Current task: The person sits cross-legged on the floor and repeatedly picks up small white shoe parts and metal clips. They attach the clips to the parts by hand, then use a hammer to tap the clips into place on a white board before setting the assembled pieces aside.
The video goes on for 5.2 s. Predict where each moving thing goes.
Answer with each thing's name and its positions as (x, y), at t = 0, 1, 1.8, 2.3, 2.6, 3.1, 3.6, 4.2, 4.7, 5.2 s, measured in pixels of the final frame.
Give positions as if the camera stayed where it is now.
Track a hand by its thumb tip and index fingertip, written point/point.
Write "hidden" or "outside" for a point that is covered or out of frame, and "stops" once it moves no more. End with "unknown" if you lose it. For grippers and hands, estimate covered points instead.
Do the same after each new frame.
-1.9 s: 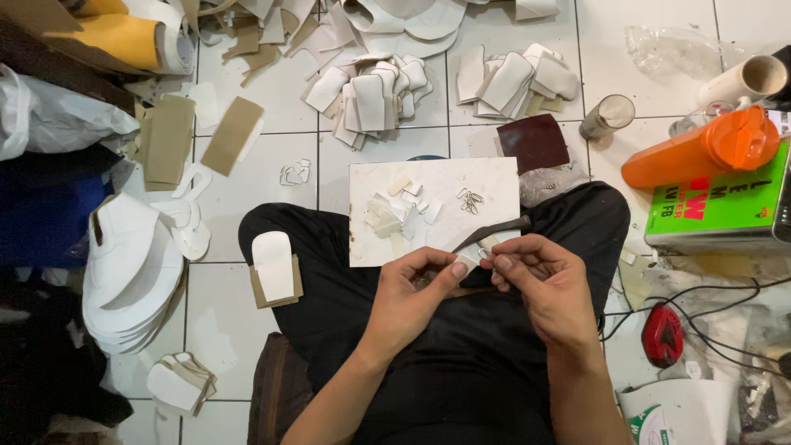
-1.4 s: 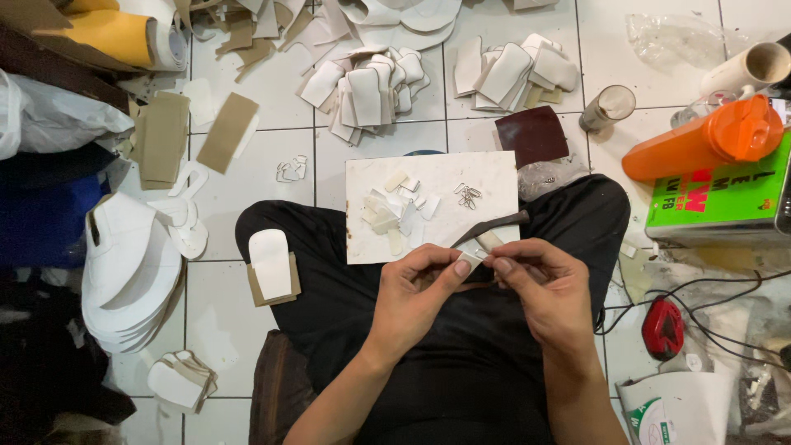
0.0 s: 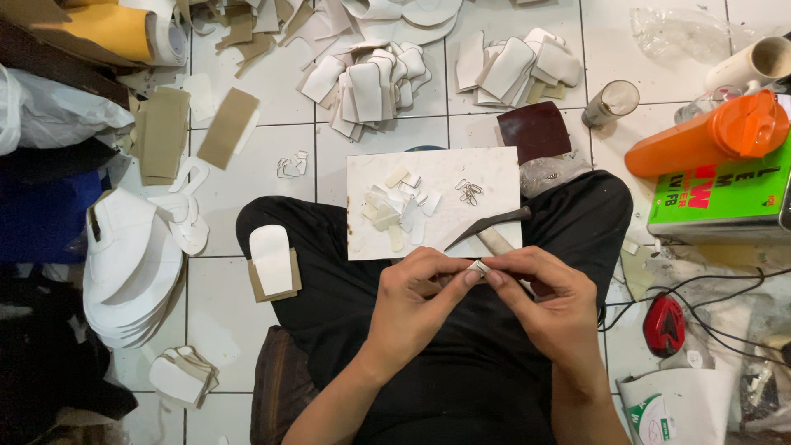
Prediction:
small white tab with metal clip: (480, 268) (476, 261) (444, 265) (456, 266) (454, 289) (454, 290) (463, 307) (467, 303) (459, 325) (464, 316)
left hand: (475, 277)/(475, 265) (484, 271)/(478, 258) (439, 250)/(441, 250) (444, 267)/(441, 263) (442, 294)/(452, 285) (436, 291)/(439, 294) (453, 320)/(444, 313) (454, 307)/(453, 304) (446, 323)/(443, 327) (454, 327)/(456, 314)
right hand: (483, 272)/(485, 263) (486, 261)/(489, 258) (464, 273)/(446, 266) (455, 270)/(461, 265) (450, 294)/(454, 285) (444, 296)/(449, 289) (456, 314)/(460, 299) (461, 307)/(472, 298) (453, 326)/(471, 314) (457, 320)/(475, 308)

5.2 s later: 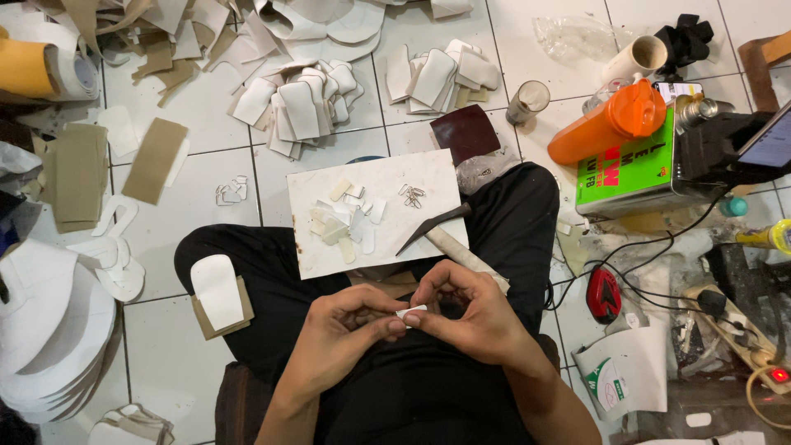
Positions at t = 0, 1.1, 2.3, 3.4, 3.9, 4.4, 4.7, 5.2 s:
left hand: (403, 324)/(404, 312) (403, 313)/(402, 317) (399, 305)/(398, 309) (401, 309)/(400, 304) (408, 316)/(403, 311) (400, 311)/(402, 311) (392, 302)/(389, 309) (397, 311)/(380, 278)
right hand: (406, 317)/(421, 302) (410, 311)/(433, 305) (405, 310)/(406, 300) stops

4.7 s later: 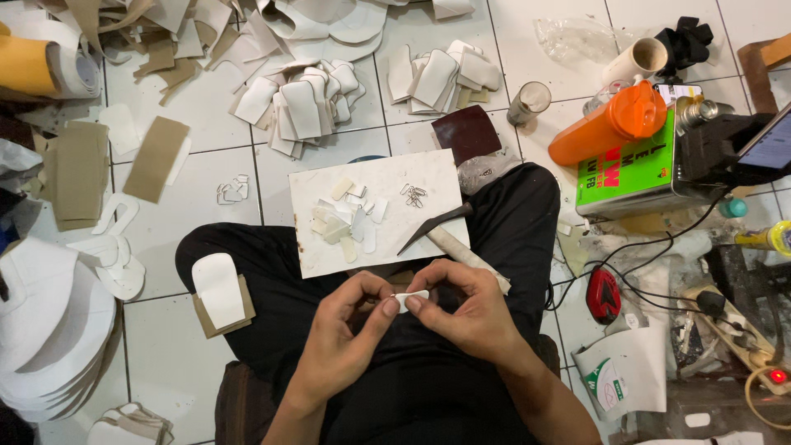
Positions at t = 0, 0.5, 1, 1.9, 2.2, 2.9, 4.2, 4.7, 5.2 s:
left hand: (395, 302)/(392, 308) (400, 310)/(383, 278) (398, 298)/(394, 301) (403, 309)/(404, 303) (401, 303)/(403, 301) (400, 305)/(399, 309) (400, 300)/(398, 306) (397, 298)/(398, 303) (405, 290)/(413, 288)

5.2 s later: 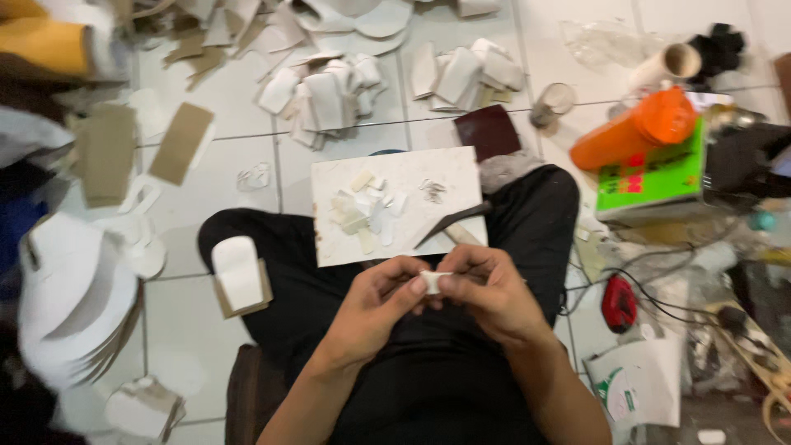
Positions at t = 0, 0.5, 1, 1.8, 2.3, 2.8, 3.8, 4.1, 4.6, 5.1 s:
left hand: (426, 280)/(434, 280) (430, 282)/(429, 281) (421, 283)/(419, 279) (406, 276)/(406, 279) (423, 282)/(419, 263) (430, 291)/(428, 280) (414, 276)/(413, 280) (414, 273)/(415, 277) (417, 279)/(414, 275) (419, 281)/(419, 284)
right hand: (429, 282)/(435, 276) (444, 285)/(449, 275) (439, 284)/(438, 273) (422, 282)/(429, 240) (429, 280)/(439, 257) (427, 289)/(439, 262) (420, 285)/(433, 262) (424, 275)/(423, 269) (427, 281)/(434, 246) (426, 282)/(435, 237)

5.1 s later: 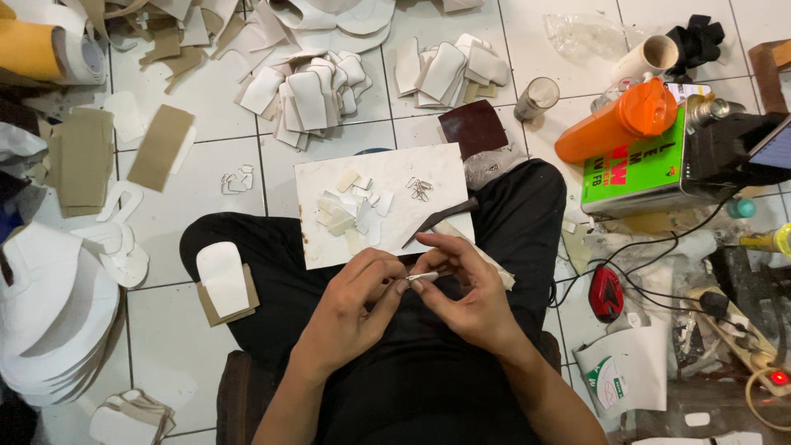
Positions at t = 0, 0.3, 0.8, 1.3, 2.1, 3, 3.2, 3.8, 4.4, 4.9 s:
small white tab with metal clip: (421, 277) (429, 273) (435, 277) (434, 266) (422, 269) (373, 240) (418, 247) (423, 252) (416, 258) (419, 247)
hammer with pale handle: (451, 231) (451, 231) (451, 231) (451, 231) (451, 231) (475, 239) (452, 251) (455, 254) (453, 258) (481, 252)
left hand: (405, 283)/(405, 286) (410, 277)/(411, 277) (413, 284)/(413, 282) (432, 282)/(426, 262) (414, 276)/(417, 271) (373, 242)/(375, 236) (411, 249)/(410, 248) (421, 263)/(415, 258) (416, 260)/(414, 261) (398, 240)/(393, 240)
right hand: (413, 283)/(419, 237) (424, 280)/(434, 244) (425, 282)/(438, 248) (429, 269)/(444, 247) (424, 276)/(437, 254) (446, 240)/(458, 231) (412, 266)/(432, 247) (419, 262)/(430, 248) (417, 270)/(430, 256) (472, 245)/(467, 236)

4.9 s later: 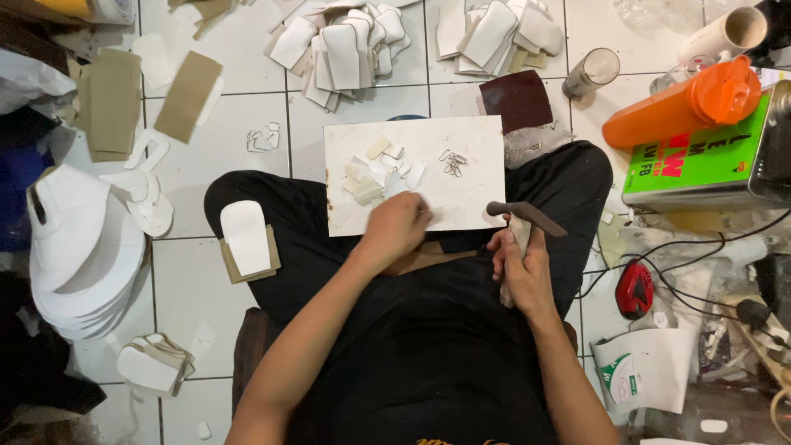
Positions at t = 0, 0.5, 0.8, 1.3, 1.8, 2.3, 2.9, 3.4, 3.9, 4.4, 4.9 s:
hammer with pale handle: (518, 237) (485, 218) (483, 219) stops
left hand: (428, 215)/(422, 215) (450, 199)/(436, 189) (447, 199)/(431, 191) (448, 200)/(431, 193) (446, 216)/(452, 202) (449, 218)/(454, 201) (449, 225)/(457, 203) stops
right hand: (509, 229)/(504, 218) (488, 220)/(472, 219) (484, 218)/(472, 232) (476, 222)/(471, 230) (478, 220)/(472, 231) (480, 219)/(476, 232) (476, 220)/(473, 235) (476, 217)/(474, 233) (475, 220)/(471, 236) stops

